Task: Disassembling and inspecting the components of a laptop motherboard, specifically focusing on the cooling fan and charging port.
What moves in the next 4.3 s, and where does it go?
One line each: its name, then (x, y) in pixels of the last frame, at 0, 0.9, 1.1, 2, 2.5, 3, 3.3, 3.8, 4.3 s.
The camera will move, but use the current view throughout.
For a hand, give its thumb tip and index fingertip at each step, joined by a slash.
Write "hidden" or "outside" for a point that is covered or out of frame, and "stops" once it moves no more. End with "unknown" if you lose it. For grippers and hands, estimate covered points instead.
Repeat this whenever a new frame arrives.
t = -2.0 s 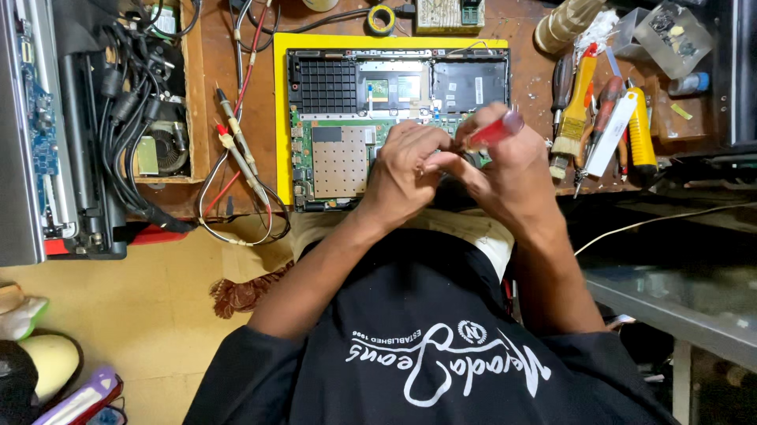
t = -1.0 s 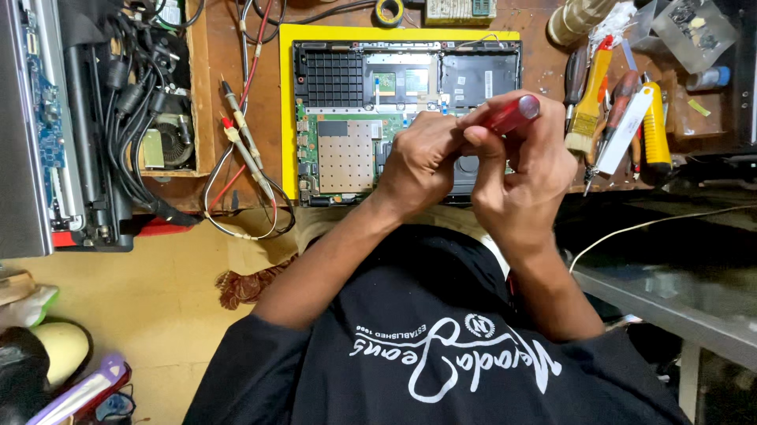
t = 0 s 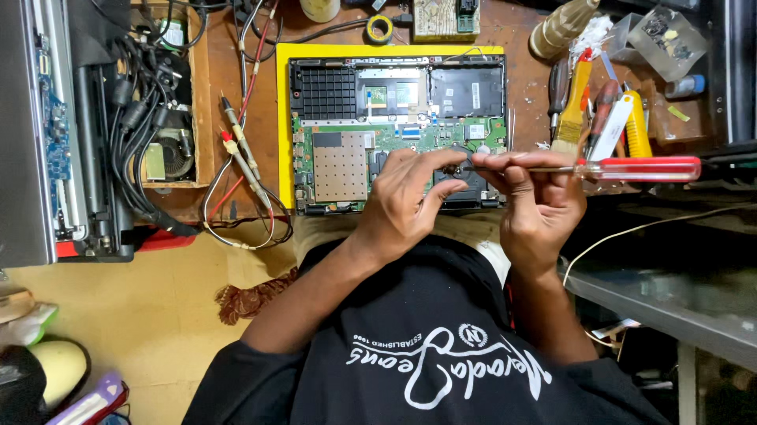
red-handled screwdriver: (588, 170) (595, 180) (596, 176) (582, 169) (588, 168) (522, 152) (407, 164) (341, 170) (399, 149)
left hand: (461, 179)/(465, 150) (454, 173)/(468, 157) (453, 171)/(469, 158) (438, 157)/(449, 162) (403, 143)/(417, 152) (348, 156)/(361, 162) (232, 190)/(248, 187) (253, 199)/(269, 200) (291, 189)/(302, 191)
right hand: (514, 162)/(517, 164) (523, 164)/(525, 169) (526, 162)/(527, 169) (514, 155)/(518, 161) (535, 160)/(536, 159) (463, 158)/(466, 156) (360, 184)/(359, 184) (307, 191)/(305, 191) (363, 182)/(355, 175)

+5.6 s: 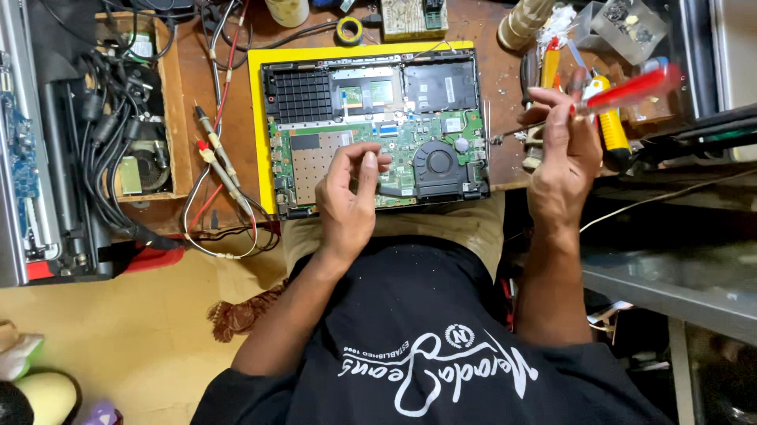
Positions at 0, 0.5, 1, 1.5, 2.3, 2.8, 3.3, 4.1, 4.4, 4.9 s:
red-handled screwdriver: (588, 107) (562, 114) (532, 121) (530, 142) (552, 135) (561, 137) (553, 128) (518, 152) (513, 150) (520, 154)
left hand: (368, 157)/(379, 150) (359, 158)/(364, 146) (409, 178)/(413, 160) (400, 168)/(403, 163) (378, 126)/(387, 129) (386, 123)/(391, 123) (442, 176)/(441, 145) (454, 185)/(448, 153) (490, 171)/(487, 169) (496, 166)/(492, 163)
right hand: (558, 103)/(529, 87) (531, 119)/(502, 113) (516, 129)/(489, 130) (503, 146)/(476, 144) (531, 136)/(494, 132) (543, 137)/(505, 132) (507, 132)/(493, 147) (472, 157)/(483, 158) (473, 162)/(500, 163) (498, 152)/(549, 138)

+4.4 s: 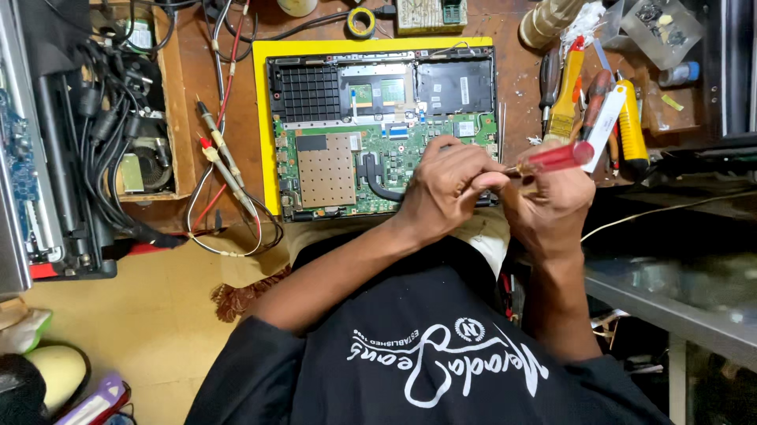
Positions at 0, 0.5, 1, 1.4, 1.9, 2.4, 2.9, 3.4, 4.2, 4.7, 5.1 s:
red-handled screwdriver: (532, 165) (541, 175) (544, 183) (546, 176) (602, 155) (635, 168) (709, 169) (621, 103) (596, 118) (590, 121) (586, 125)
left hand: (506, 185)/(502, 179) (513, 181)/(509, 179) (507, 188)/(511, 188) (486, 188)/(499, 190) (437, 116)/(423, 82) (484, 114)/(485, 94) (542, 165)/(548, 166) (481, 173)/(493, 152) (478, 173)/(484, 147) (477, 174)/(493, 156) (471, 177)/(475, 141)
right hand: (489, 176)/(517, 177) (518, 172)/(574, 161) (530, 187)/(531, 153) (523, 172)/(529, 162) (583, 157)/(599, 128) (635, 164)/(646, 136) (733, 175)/(743, 138) (526, 140)/(543, 115) (517, 144)/(529, 136) (515, 147)/(526, 140) (515, 147)/(526, 143)

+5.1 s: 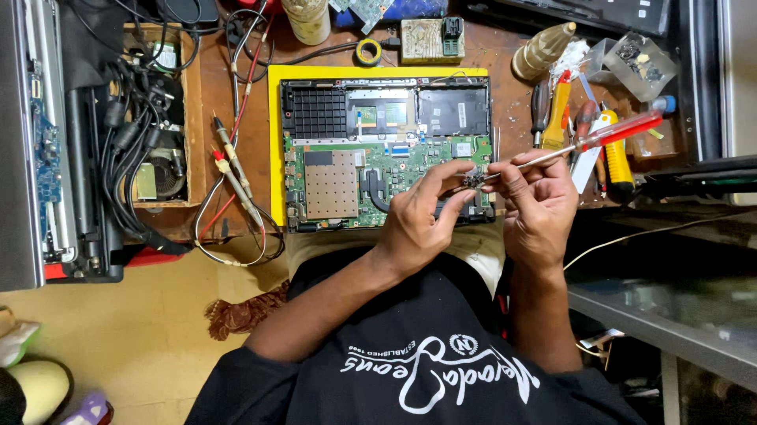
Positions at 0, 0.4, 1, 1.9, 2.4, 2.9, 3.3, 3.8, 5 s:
red-handled screwdriver: (572, 146) (576, 151) (573, 154) (576, 160) (576, 166) (577, 167) (576, 169) (577, 169) (576, 186)
left hand: (467, 190)/(472, 156) (467, 190)/(462, 168) (466, 189)/(456, 178) (458, 182)/(457, 170) (460, 188)/(467, 180) (460, 186)/(460, 178) (456, 187)/(461, 183) (458, 187)/(465, 180) (418, 165)/(426, 164)
right hand: (508, 164)/(518, 162) (509, 164)/(521, 163) (510, 164)/(522, 163) (509, 167)/(520, 167) (507, 169)/(518, 169) (506, 169)/(518, 171) (505, 168)/(517, 171) stops

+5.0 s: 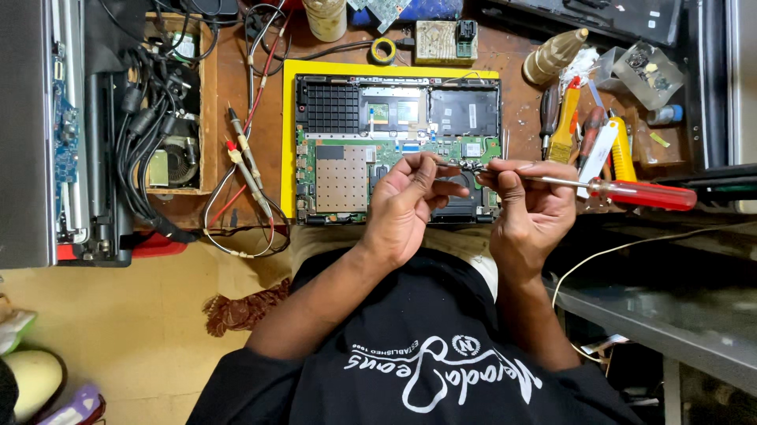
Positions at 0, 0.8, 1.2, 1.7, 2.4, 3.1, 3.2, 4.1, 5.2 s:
red-handled screwdriver: (587, 185) (578, 183) (571, 184) (570, 182) (551, 172) (461, 139) (452, 140) (434, 139) (491, 146)
left hand: (430, 161)/(437, 161) (420, 158)/(424, 156) (416, 155)/(417, 151) (414, 154)/(413, 151) (380, 148)/(388, 145) (370, 182)/(374, 178) (370, 182)/(375, 177) (366, 183)/(371, 182) (350, 180)/(359, 181)
right hand: (510, 170)/(526, 175) (507, 168)/(521, 173) (493, 168)/(510, 172) (490, 165)/(506, 170) (466, 161)/(483, 162) (413, 153)/(418, 154) (406, 154)/(413, 153) (389, 149)/(399, 139) (450, 151)/(442, 151)

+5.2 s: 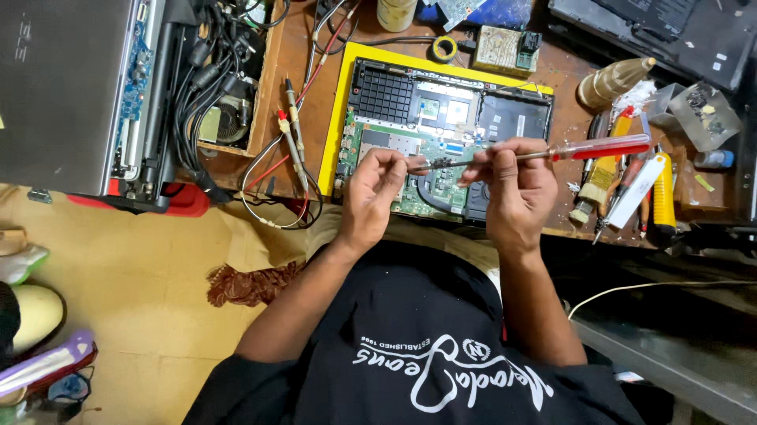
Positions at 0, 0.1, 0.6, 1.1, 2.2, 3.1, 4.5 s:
red-handled screwdriver: (550, 153) (553, 163) (553, 168) (558, 178) (485, 133) (440, 112) (458, 106)
left hand: (400, 166)/(408, 169) (403, 163)/(412, 164) (409, 166)/(410, 162) (403, 163)/(408, 157) (377, 158)/(376, 132) (400, 160)/(441, 132) (438, 133)/(444, 134)
right hand: (507, 153)/(498, 152) (510, 159)/(501, 158) (510, 162)/(502, 161) (512, 165)/(505, 165) (449, 134)/(443, 141) (433, 129)/(441, 60) (432, 110)/(462, 96)

